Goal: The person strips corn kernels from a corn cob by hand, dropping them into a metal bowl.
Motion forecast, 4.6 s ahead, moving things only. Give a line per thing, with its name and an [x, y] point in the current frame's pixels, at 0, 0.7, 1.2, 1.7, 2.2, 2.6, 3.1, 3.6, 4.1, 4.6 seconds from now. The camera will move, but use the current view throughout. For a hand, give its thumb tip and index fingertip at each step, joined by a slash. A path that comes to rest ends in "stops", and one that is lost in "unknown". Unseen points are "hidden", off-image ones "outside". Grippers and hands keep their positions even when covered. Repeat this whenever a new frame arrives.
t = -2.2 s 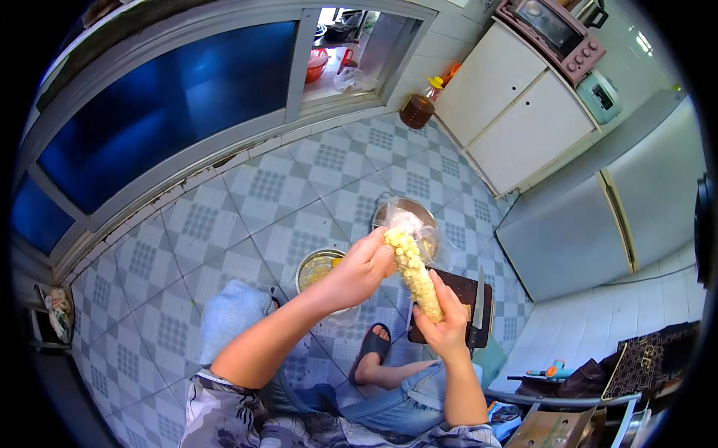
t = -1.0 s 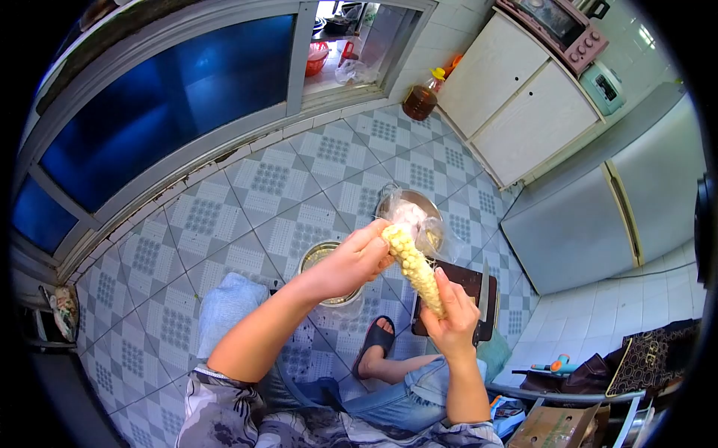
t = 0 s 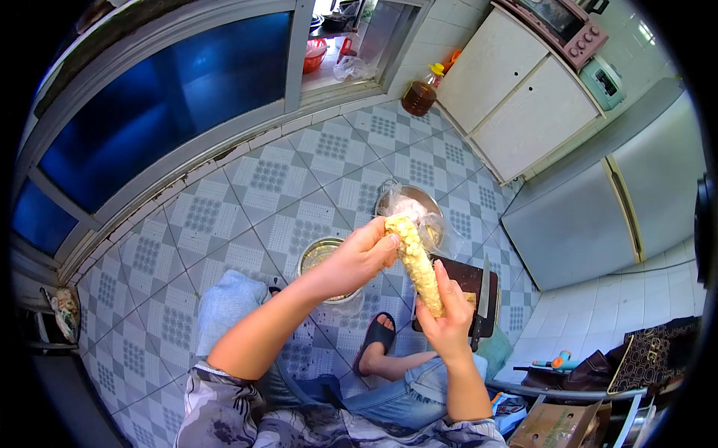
pale yellow corn cob: [416, 264] [417, 261] [417, 258] [411, 255] [405, 265] [406, 265] [405, 265] [408, 263] [403, 261] [398, 252]
left hand: [399, 237]/[408, 237] [391, 237]/[407, 234] [385, 232]/[397, 229] [388, 226]/[391, 234] [379, 230]/[388, 238] [377, 242]/[389, 239] [382, 236]/[388, 240] [381, 246]/[394, 235] [392, 241]/[397, 233] [384, 239]/[392, 224]
right hand: [423, 299]/[439, 261] [425, 299]/[442, 261] [420, 297]/[439, 256] [427, 293]/[435, 259] [418, 304]/[420, 266] [418, 305]/[422, 264] [417, 307]/[420, 266] [415, 305]/[425, 261] [411, 303]/[420, 259] [405, 296]/[416, 250]

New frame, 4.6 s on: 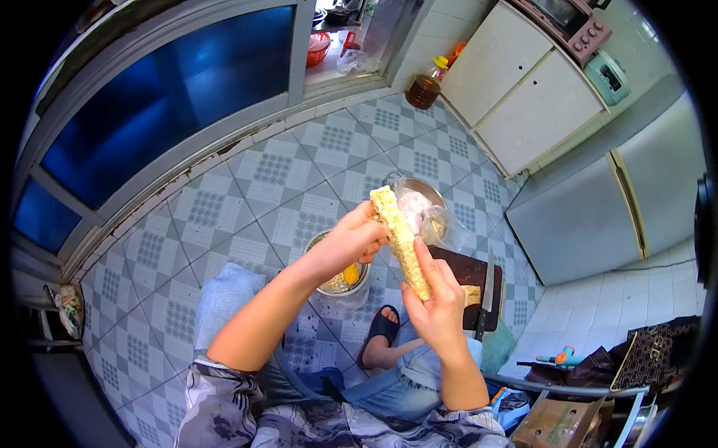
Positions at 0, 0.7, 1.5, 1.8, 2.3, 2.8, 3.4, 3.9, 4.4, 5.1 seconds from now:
pale yellow corn cob: [402, 242] [403, 244] [405, 243] [406, 243] [399, 243] [403, 240] [408, 243] [407, 252] [411, 254] [406, 255]
left hand: [388, 229]/[396, 214] [382, 231]/[397, 219] [384, 226]/[397, 220] [387, 218]/[399, 219] [380, 214]/[394, 211] [385, 219]/[395, 218] [392, 223]/[396, 227] [381, 231]/[395, 232] [391, 225]/[397, 232] [381, 224]/[392, 231]
right hand: [409, 287]/[420, 239] [410, 289]/[420, 242] [415, 285]/[423, 241] [418, 286]/[423, 243] [410, 286]/[415, 243] [412, 283]/[422, 238] [420, 284]/[438, 240] [407, 298]/[421, 247] [414, 305]/[419, 252] [407, 304]/[416, 252]

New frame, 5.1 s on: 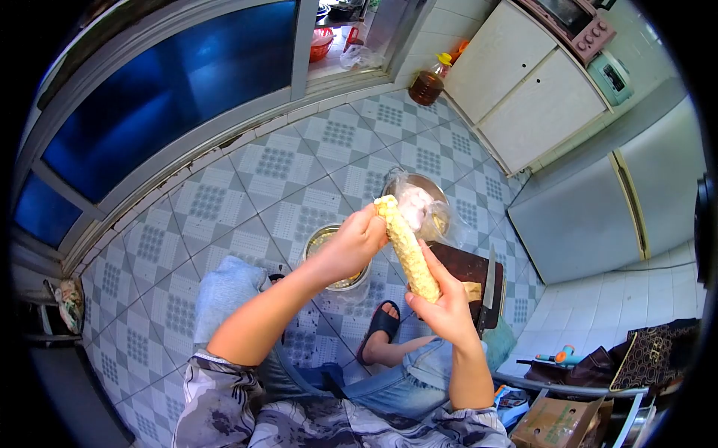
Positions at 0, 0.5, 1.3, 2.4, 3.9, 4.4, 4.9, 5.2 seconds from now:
left hand: [384, 217]/[395, 224] [385, 211]/[393, 217] [383, 214]/[394, 218] [388, 218]/[396, 220] [384, 209]/[390, 213] [376, 212]/[392, 210] [377, 212]/[395, 207] [381, 217]/[387, 217]
right hand: [409, 298]/[419, 245] [411, 297]/[421, 244] [410, 296]/[423, 242] [421, 289]/[433, 238] [422, 285]/[429, 243] [422, 285]/[416, 249] [421, 286]/[422, 246] [439, 281]/[449, 245]

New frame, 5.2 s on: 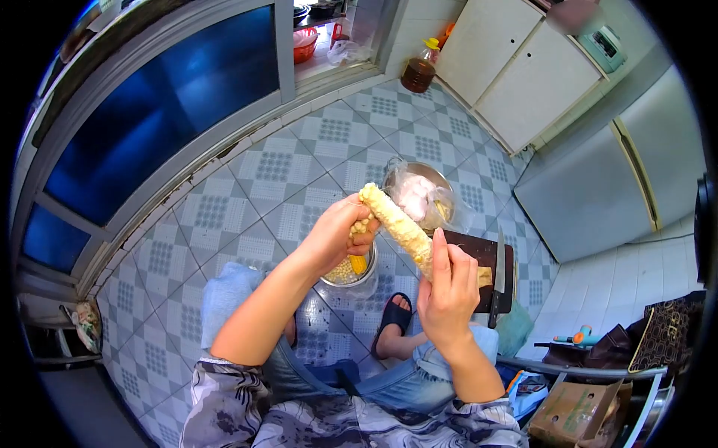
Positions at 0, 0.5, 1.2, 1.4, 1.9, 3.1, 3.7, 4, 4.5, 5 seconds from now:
pale yellow corn cob: [403, 230] [409, 227] [404, 236] [408, 236] [413, 236] [471, 223] [475, 220] [482, 222] [496, 225] [499, 226]
handful of loose corn kernels: [360, 225] [361, 219] [357, 219] [360, 216] [359, 220] [332, 251] hidden hidden hidden hidden
left hand: [367, 209]/[375, 209] [368, 197]/[380, 203] [361, 204]/[374, 207] [360, 208]/[376, 207] [362, 193]/[377, 211] [332, 235]/[337, 240] [319, 236]/[332, 240] [318, 233]/[317, 243] [331, 258]/[331, 252] [335, 259]/[334, 258]
right hand: [435, 270]/[439, 231] [441, 272]/[442, 232] [430, 276]/[430, 235] [426, 276]/[432, 233] [426, 280]/[434, 236] [476, 277]/[477, 236] [480, 270]/[479, 233] [482, 268]/[481, 234] [498, 262]/[490, 242] [495, 260]/[491, 252]

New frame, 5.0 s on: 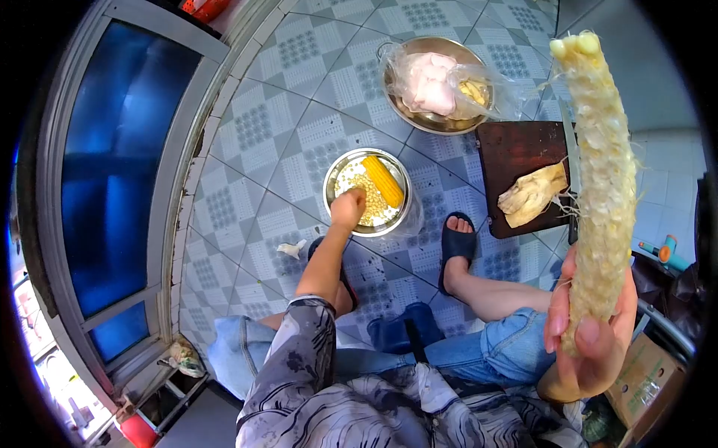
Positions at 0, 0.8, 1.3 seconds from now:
pale yellow corn cob: [600, 190] [586, 230] [583, 202]
left hand: [362, 200]/[361, 199] [346, 191]/[345, 203] [364, 208]/[361, 208]

